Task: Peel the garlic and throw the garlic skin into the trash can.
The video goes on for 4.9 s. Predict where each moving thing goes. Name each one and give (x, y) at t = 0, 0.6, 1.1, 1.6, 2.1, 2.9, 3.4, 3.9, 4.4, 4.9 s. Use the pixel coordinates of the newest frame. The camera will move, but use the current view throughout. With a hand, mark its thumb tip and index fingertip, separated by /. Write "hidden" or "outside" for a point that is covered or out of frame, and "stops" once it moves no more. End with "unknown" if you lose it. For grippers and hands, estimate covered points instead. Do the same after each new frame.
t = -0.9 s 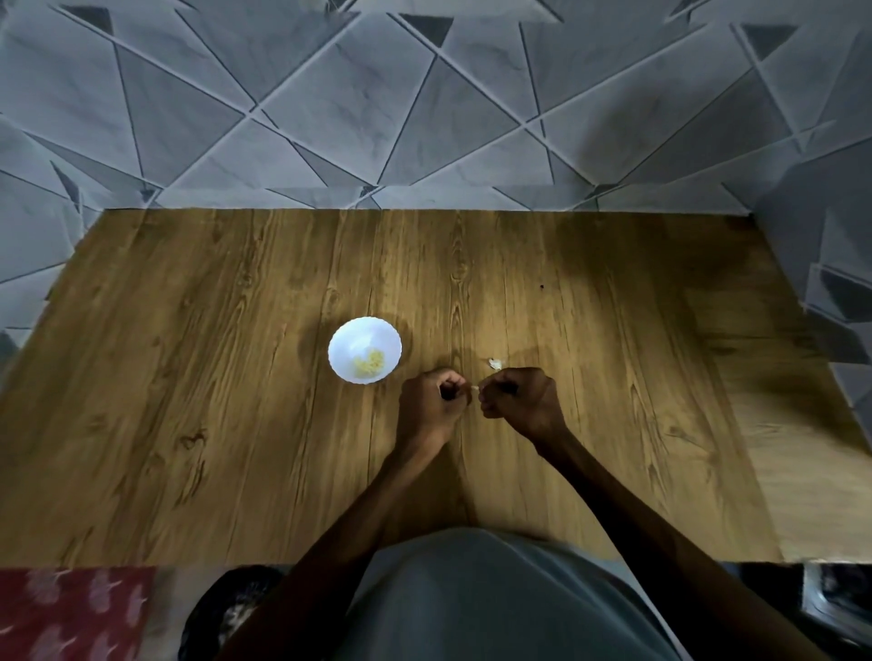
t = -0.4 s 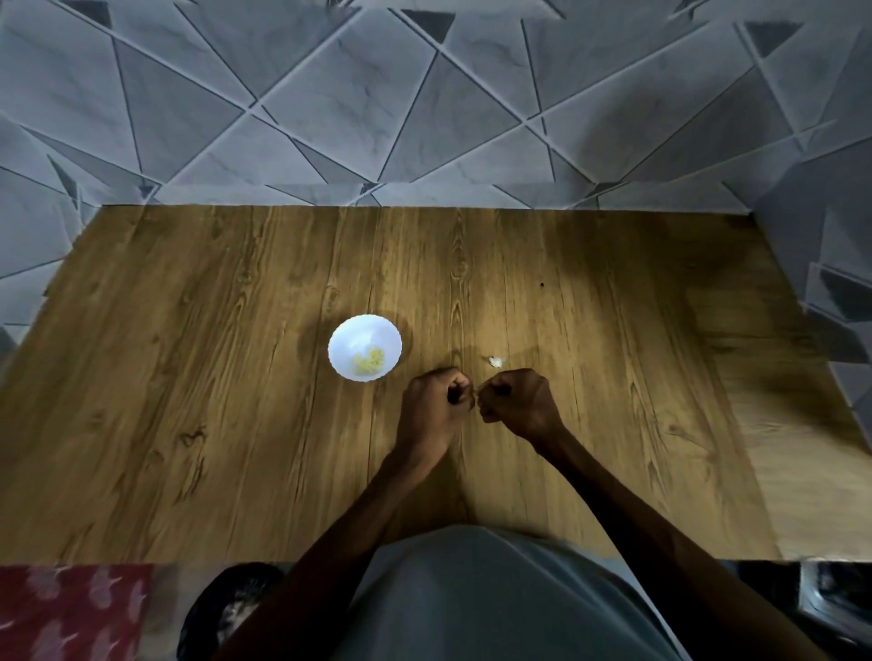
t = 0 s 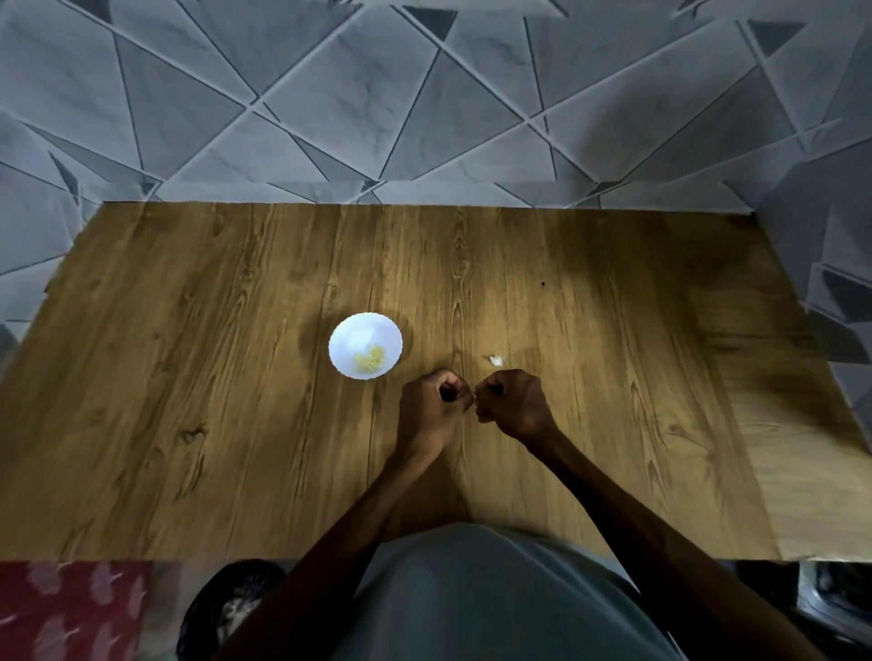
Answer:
small garlic piece with papery skin: (473, 394) (468, 387) (469, 387) (468, 386) (469, 390) (479, 393) (469, 399) (469, 402) (445, 388) (440, 386)
left hand: (471, 395)/(470, 395) (462, 386)/(461, 387) (462, 388)/(463, 387) (458, 388)/(461, 387) (458, 390)/(464, 393) (452, 406)/(465, 402) (461, 408)/(467, 400) (466, 407)/(466, 402) (431, 405)/(442, 406) (401, 401)/(412, 391)
right hand: (482, 388)/(478, 405) (481, 391)/(479, 399) (485, 395)/(486, 394) (489, 397)/(479, 390) (478, 391)/(475, 385) (488, 390)/(487, 391) (478, 394)/(477, 400) (476, 394)/(478, 405) (452, 387)/(447, 389) (438, 421)/(428, 414)

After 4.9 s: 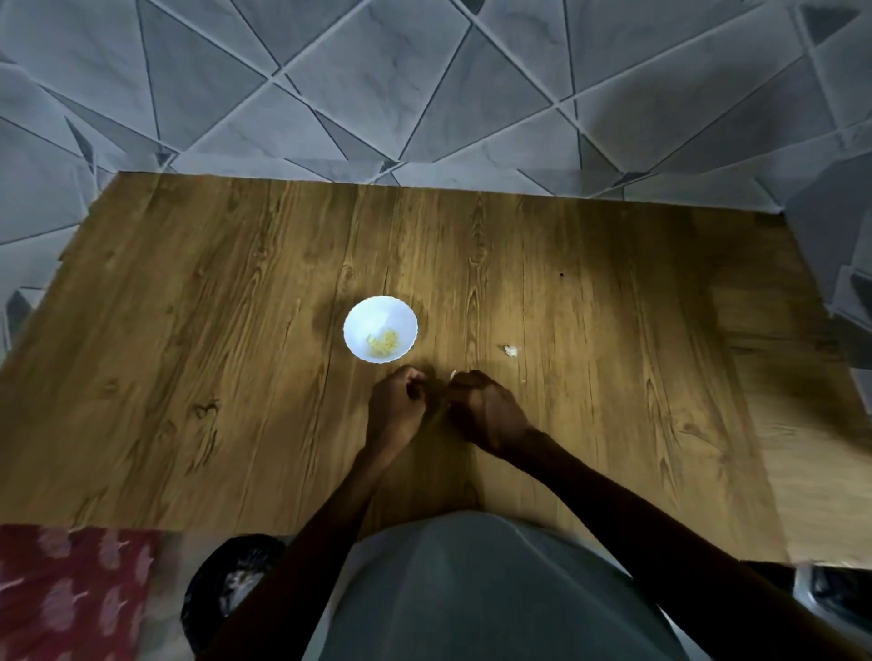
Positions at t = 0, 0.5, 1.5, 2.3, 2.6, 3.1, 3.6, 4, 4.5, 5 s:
small garlic piece with papery skin: (454, 373) (454, 373) (454, 373) (438, 403) (448, 400) (435, 400) (424, 400) (430, 410) (427, 408) (234, 548)
white scrap of garlic skin: (510, 350) (510, 350) (510, 350) (510, 350) (510, 350) (512, 349) (509, 351) (476, 372) (427, 404) (232, 544)
left hand: (414, 386)/(425, 377) (417, 398)/(427, 394) (448, 385)/(470, 373) (437, 373)/(461, 364) (447, 371)/(471, 363) (432, 372)/(458, 362) (420, 371)/(446, 360) (424, 379)/(446, 369) (423, 386)/(444, 373) (223, 523)/(236, 506)
right hand: (451, 408)/(440, 400) (503, 402)/(488, 386) (459, 405)/(447, 403) (530, 394)/(532, 378) (482, 399)/(466, 397) (522, 349)/(513, 349) (511, 353)/(511, 348) (450, 391)/(452, 386) (457, 390)/(441, 387) (256, 511)/(241, 518)

